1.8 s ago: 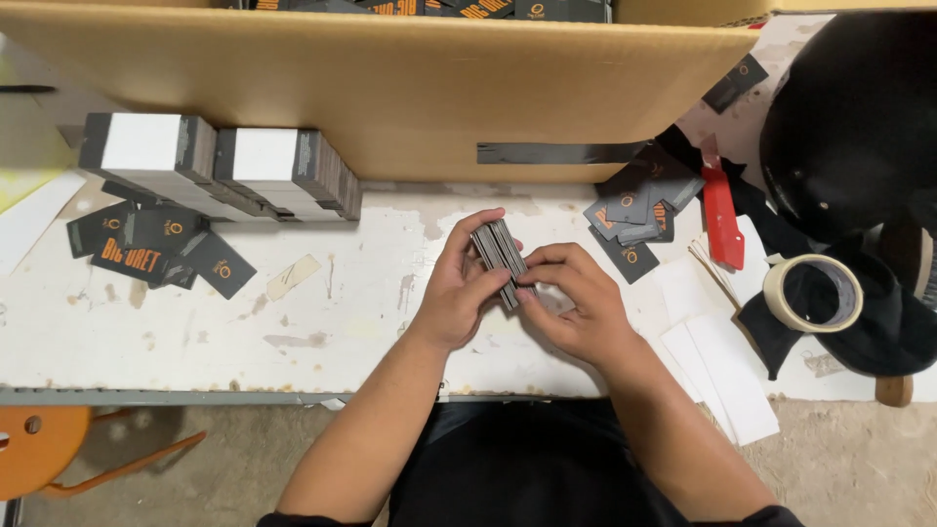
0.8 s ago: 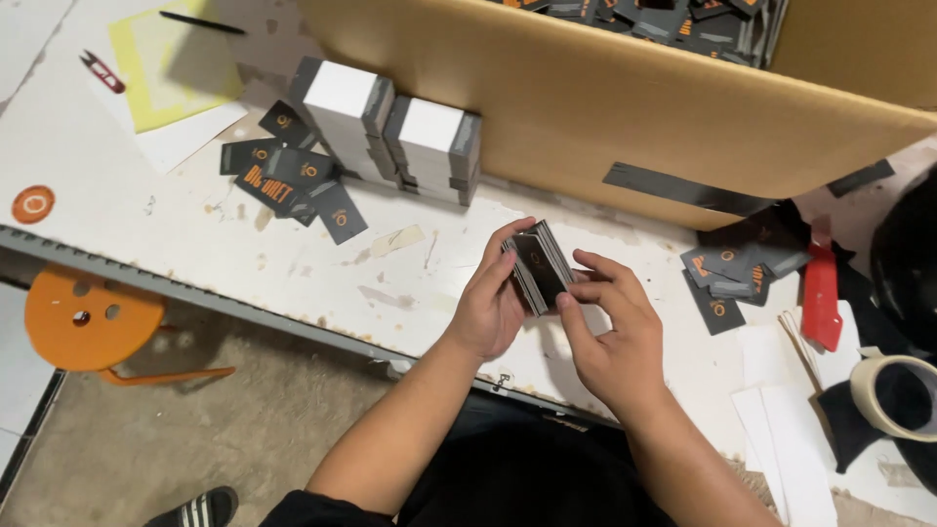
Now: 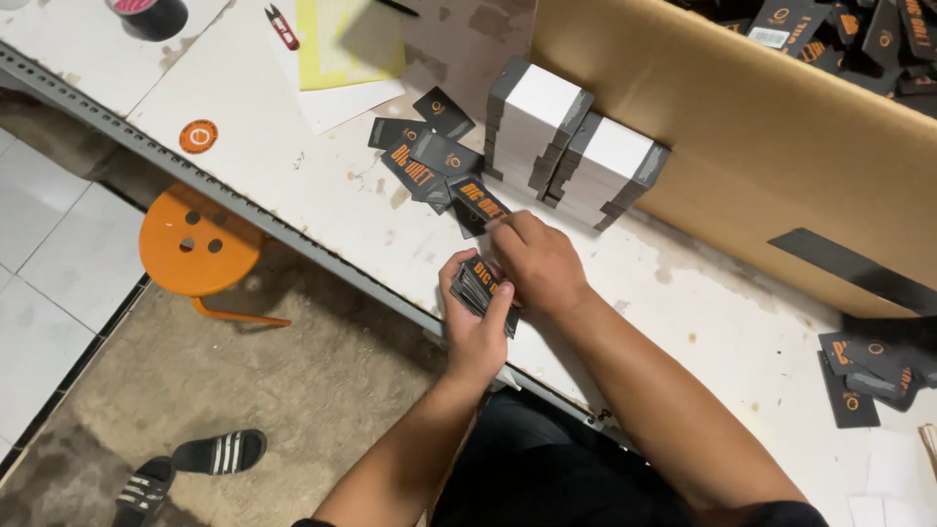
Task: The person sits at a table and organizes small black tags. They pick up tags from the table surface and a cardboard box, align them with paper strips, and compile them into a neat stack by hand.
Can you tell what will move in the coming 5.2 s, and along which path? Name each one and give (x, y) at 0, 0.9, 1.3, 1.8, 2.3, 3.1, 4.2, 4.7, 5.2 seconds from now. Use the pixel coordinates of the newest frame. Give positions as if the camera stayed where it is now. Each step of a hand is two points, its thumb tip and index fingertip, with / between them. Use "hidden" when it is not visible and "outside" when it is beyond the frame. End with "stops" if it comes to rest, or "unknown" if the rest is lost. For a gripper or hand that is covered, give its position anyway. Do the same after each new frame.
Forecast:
stack of black tags: (482, 290) (719, 345) (807, 338) (800, 345) (801, 356) (799, 350) (817, 341) (807, 346) (806, 337)
black tag with orange print: (873, 357) (873, 357) (869, 354) (852, 359) (851, 354) (846, 382) (890, 360) stops
left hand: (501, 287)/(468, 254) (725, 313)/(737, 296) (834, 338)/(826, 294) (805, 354)/(831, 306) (793, 354)/(826, 310) (793, 341)/(833, 304) (834, 333)/(818, 289) (772, 350)/(826, 328) (777, 338)/(828, 301)
right hand: (485, 245)/(497, 233) (907, 389)/outside (919, 379)/outside (871, 362)/(911, 358) (866, 380)/(906, 366) (915, 378)/outside (791, 361)/(836, 347) (795, 371)/(845, 329) (805, 363)/(843, 331)

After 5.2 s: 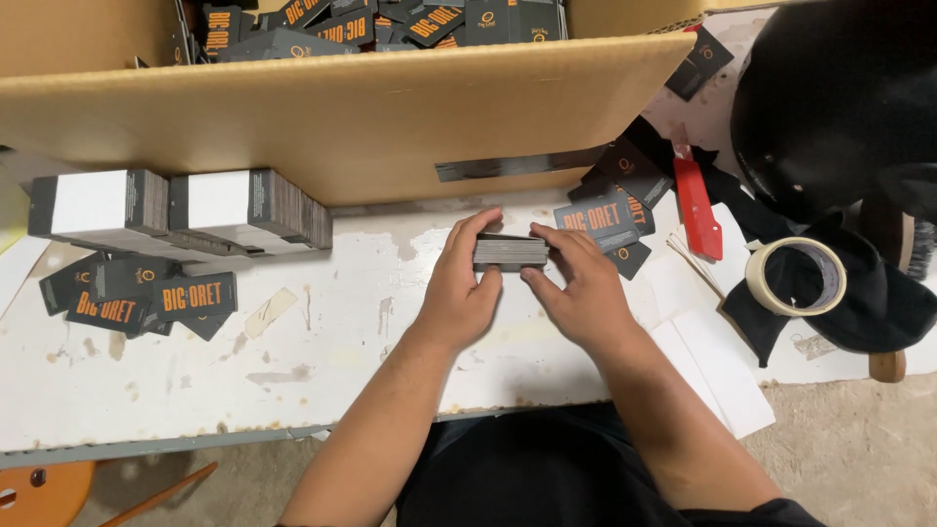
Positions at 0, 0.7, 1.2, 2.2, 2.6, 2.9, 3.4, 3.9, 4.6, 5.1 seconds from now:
stack of black tags: (509, 252) (512, 260) (515, 253) (517, 253) (512, 256) (509, 257) (510, 257) (505, 260) (502, 252) (491, 265)
left hand: (485, 271)/(500, 214) (496, 247)/(498, 222) (512, 252)/(504, 237) (494, 242)/(508, 242) (491, 244)/(504, 243) (490, 245)/(497, 249) (491, 244)/(498, 247) (486, 250)/(490, 253) (521, 249)/(482, 211) (514, 264)/(493, 212)
right hand: (529, 270)/(535, 226) (519, 277)/(518, 234) (526, 273)/(534, 231) (515, 273)/(534, 218) (513, 273)/(520, 240) (506, 279)/(517, 241) (507, 274)/(515, 245) (500, 280)/(512, 251) (511, 273)/(526, 261) (483, 324)/(529, 236)

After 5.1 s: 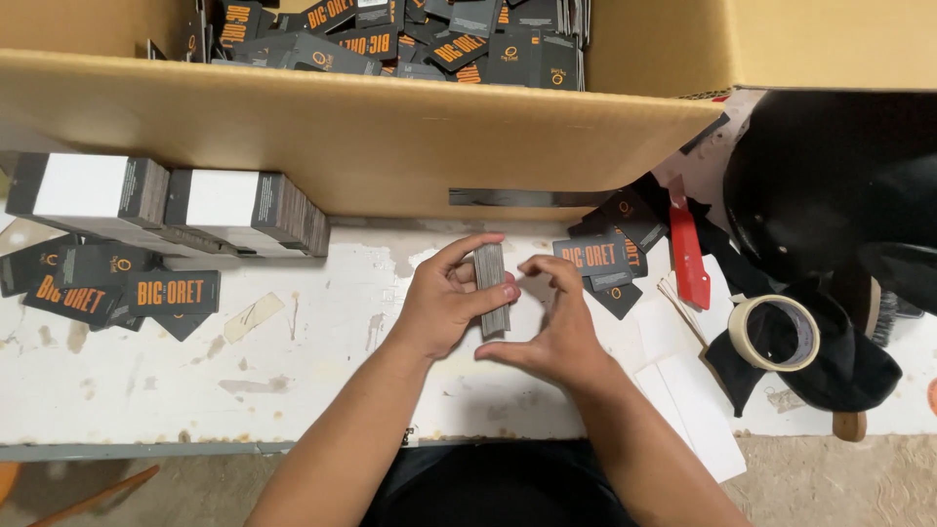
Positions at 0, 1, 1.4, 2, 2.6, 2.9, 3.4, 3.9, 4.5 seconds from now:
stack of black tags: (492, 290) (517, 315) (510, 328) (518, 300) (531, 308) (531, 308) (524, 323) (520, 288) (507, 295)
left hand: (516, 293)/(499, 237) (540, 330)/(511, 250) (518, 303)/(518, 297) (516, 295)/(514, 269) (524, 314)/(523, 293) (523, 313)/(524, 291) (549, 351)/(543, 310) (539, 303)/(518, 251) (514, 274)/(516, 249)
right hand: (477, 349)/(533, 265) (480, 355)/(560, 240) (477, 361)/(549, 265) (507, 374)/(596, 229) (510, 310)/(526, 282) (521, 306)/(529, 286) (511, 316)/(520, 294) (513, 301)/(530, 295) (576, 361)/(597, 317)

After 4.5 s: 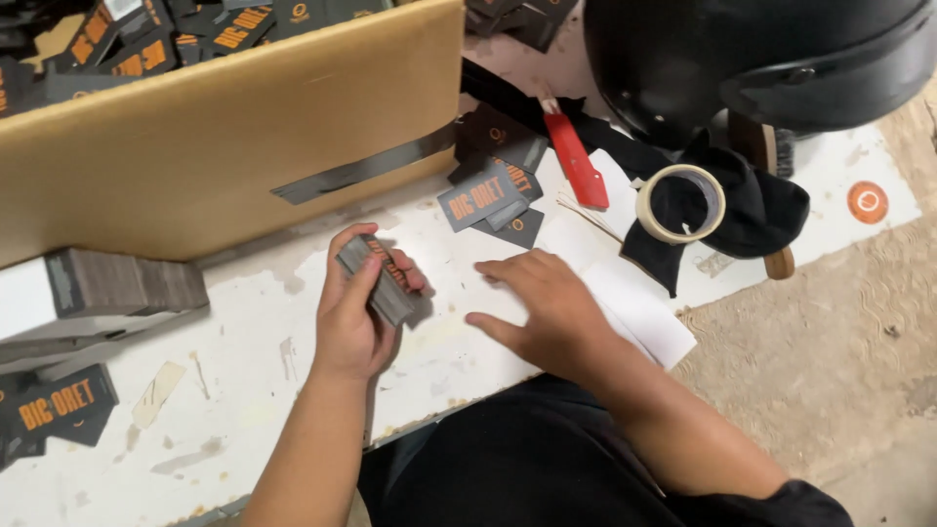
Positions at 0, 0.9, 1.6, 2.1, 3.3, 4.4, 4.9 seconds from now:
stack of black tags: (378, 280) (393, 285) (401, 293) (383, 292) (312, 278) (355, 291) (371, 283)
white and yellow paper strip: (638, 312) (626, 303) (637, 289) (635, 284) (428, 250) (411, 270) (389, 278)
left hand: (373, 256)/(370, 229) (404, 277)/(388, 233) (401, 290)/(398, 241) (386, 295)/(385, 243) (303, 266)/(292, 226) (366, 270)/(332, 246) (334, 272)/(335, 252)
right hand: (475, 316)/(477, 266) (632, 348)/(667, 325) (633, 315)/(671, 286) (635, 326)/(670, 265) (455, 247)/(449, 240) (416, 285)/(430, 239) (395, 307)/(395, 264)

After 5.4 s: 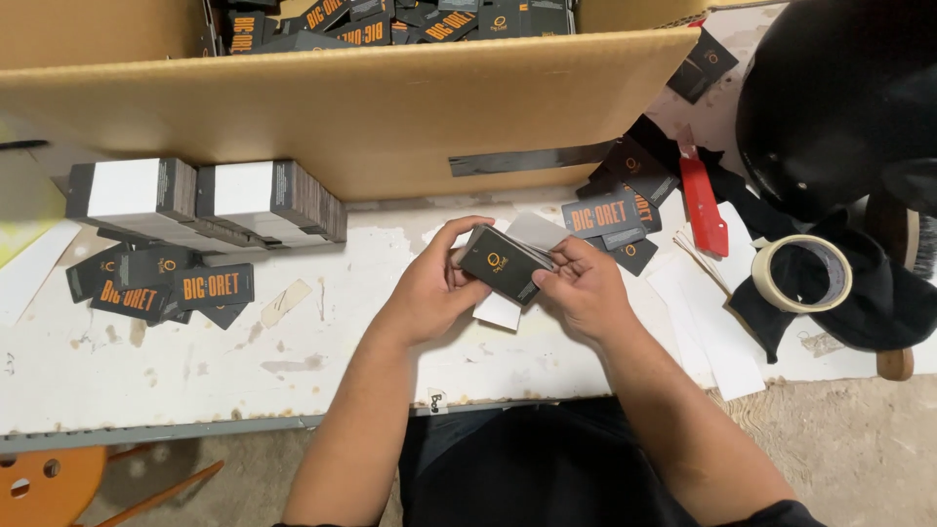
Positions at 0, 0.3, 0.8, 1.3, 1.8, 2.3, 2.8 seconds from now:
stack of black tags: (505, 265) (499, 265) (502, 267) (504, 266) (513, 265) (557, 230) (516, 256)
white and yellow paper strip: (515, 271) (512, 268) (515, 260) (506, 284) (498, 236) (478, 279) (506, 255)
left hand: (484, 290)/(487, 226) (478, 292)/(481, 220) (506, 306)/(492, 226) (511, 288)/(498, 239) (490, 269)/(474, 213) (479, 261)/(474, 277) (509, 284)/(467, 225)
right hand: (528, 271)/(526, 242) (529, 284)/(527, 252) (531, 277)/(528, 246) (521, 278)/(529, 228) (535, 274)/(548, 226) (581, 244)/(587, 216) (536, 273)/(550, 233)

